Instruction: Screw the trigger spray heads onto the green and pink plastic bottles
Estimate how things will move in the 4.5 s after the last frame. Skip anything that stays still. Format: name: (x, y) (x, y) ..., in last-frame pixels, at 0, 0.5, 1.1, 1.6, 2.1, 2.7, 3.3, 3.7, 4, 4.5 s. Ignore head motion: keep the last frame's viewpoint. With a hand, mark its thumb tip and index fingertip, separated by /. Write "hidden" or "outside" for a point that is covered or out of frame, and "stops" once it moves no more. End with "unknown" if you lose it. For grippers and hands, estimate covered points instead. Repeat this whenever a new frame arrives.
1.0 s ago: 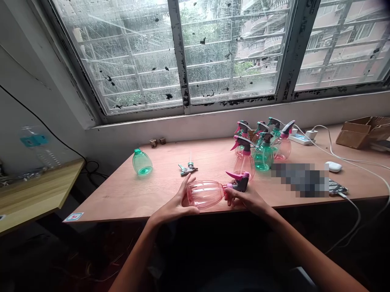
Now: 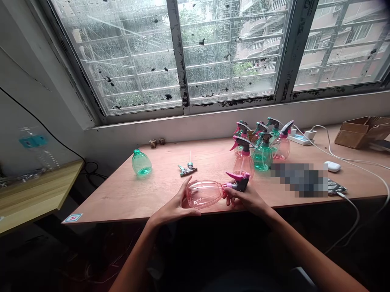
left hand: (201, 212)/(193, 174) (201, 213)/(192, 174) (196, 204)/(190, 173) (196, 201)/(191, 173) (195, 200)/(191, 174) (197, 201)/(191, 174) (189, 190)/(192, 174) (201, 218)/(192, 175) (194, 198)/(192, 174) (195, 198)/(192, 173)

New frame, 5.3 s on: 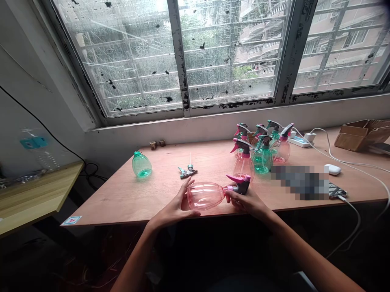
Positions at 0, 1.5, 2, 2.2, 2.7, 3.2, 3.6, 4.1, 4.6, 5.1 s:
left hand: (200, 214)/(192, 177) (195, 199)/(193, 177) (199, 209)/(193, 178) (196, 200)/(193, 177) (194, 195)/(194, 177) (200, 212)/(193, 177) (201, 212)/(192, 176) (201, 210)/(192, 176) (200, 207)/(192, 176) (195, 198)/(191, 176)

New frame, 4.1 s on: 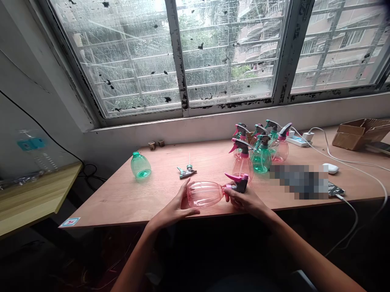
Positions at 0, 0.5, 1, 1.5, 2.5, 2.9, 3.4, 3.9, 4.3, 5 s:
left hand: (200, 211)/(191, 176) (199, 207)/(192, 177) (194, 198)/(190, 176) (196, 202)/(190, 176) (200, 207)/(193, 177) (191, 192)/(194, 180) (198, 205)/(194, 180) (191, 187)/(194, 177) (197, 195)/(192, 175) (201, 203)/(195, 174)
right hand: (225, 188)/(226, 195) (225, 190)/(226, 197) (225, 191)/(224, 194) (225, 191)/(224, 193) (225, 189)/(227, 197) (226, 188)/(224, 190) (224, 188)/(223, 191) (224, 186)/(222, 187) (222, 184)/(223, 184) (223, 186)/(224, 190)

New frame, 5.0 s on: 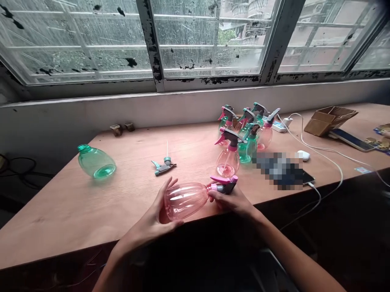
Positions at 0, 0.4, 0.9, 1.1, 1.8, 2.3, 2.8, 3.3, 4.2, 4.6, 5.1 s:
left hand: (181, 218)/(172, 178) (176, 206)/(173, 179) (177, 209)/(168, 177) (179, 209)/(170, 177) (184, 220)/(172, 179) (184, 219)/(172, 179) (178, 211)/(172, 179) (172, 204)/(174, 180) (180, 214)/(172, 179) (174, 208)/(173, 180) (183, 226)/(176, 181)
right hand: (208, 192)/(208, 194) (210, 196)/(209, 197) (212, 195)/(208, 191) (213, 194)/(209, 190) (214, 195)/(209, 191) (213, 195)/(210, 193) (213, 195)/(209, 192) (211, 196)/(213, 204) (214, 192)/(214, 197) stops

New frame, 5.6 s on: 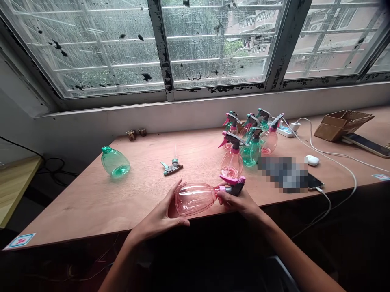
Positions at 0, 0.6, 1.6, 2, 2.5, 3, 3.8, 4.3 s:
pink spray bottle with trigger head: (201, 198) (201, 197) (202, 197) (202, 196) (203, 194) (204, 199) (200, 214) (199, 218)
left hand: (190, 221)/(182, 179) (188, 215)/(182, 180) (187, 214)/(182, 181) (183, 203)/(182, 181) (184, 208)/(179, 180) (168, 211)/(178, 182) (177, 205)/(180, 184) (164, 205)/(177, 183)
right hand: (218, 192)/(215, 192) (218, 193)/(216, 194) (218, 192)/(218, 193) (218, 193)/(217, 194) (220, 193)/(220, 191) (221, 209)/(225, 200) (225, 217)/(224, 214) (224, 237)/(222, 223)

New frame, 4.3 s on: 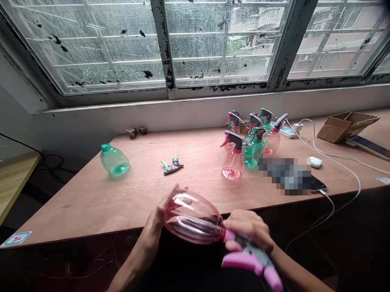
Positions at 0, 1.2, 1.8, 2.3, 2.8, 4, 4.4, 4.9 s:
pink spray bottle with trigger head: (200, 221) (202, 251) (192, 175) (207, 158) (218, 146) stops
green plastic bottle: (115, 161) (115, 161) (115, 161) (115, 161) (115, 161) (162, 183) (172, 187) (182, 191)
teal and grey trigger spray head: (172, 167) (172, 167) (172, 167) (172, 167) (172, 167) (204, 216) (260, 178) (228, 180)
right hand: (226, 240)/(224, 225) (230, 231)/(229, 236) (214, 278)/(218, 205) unknown

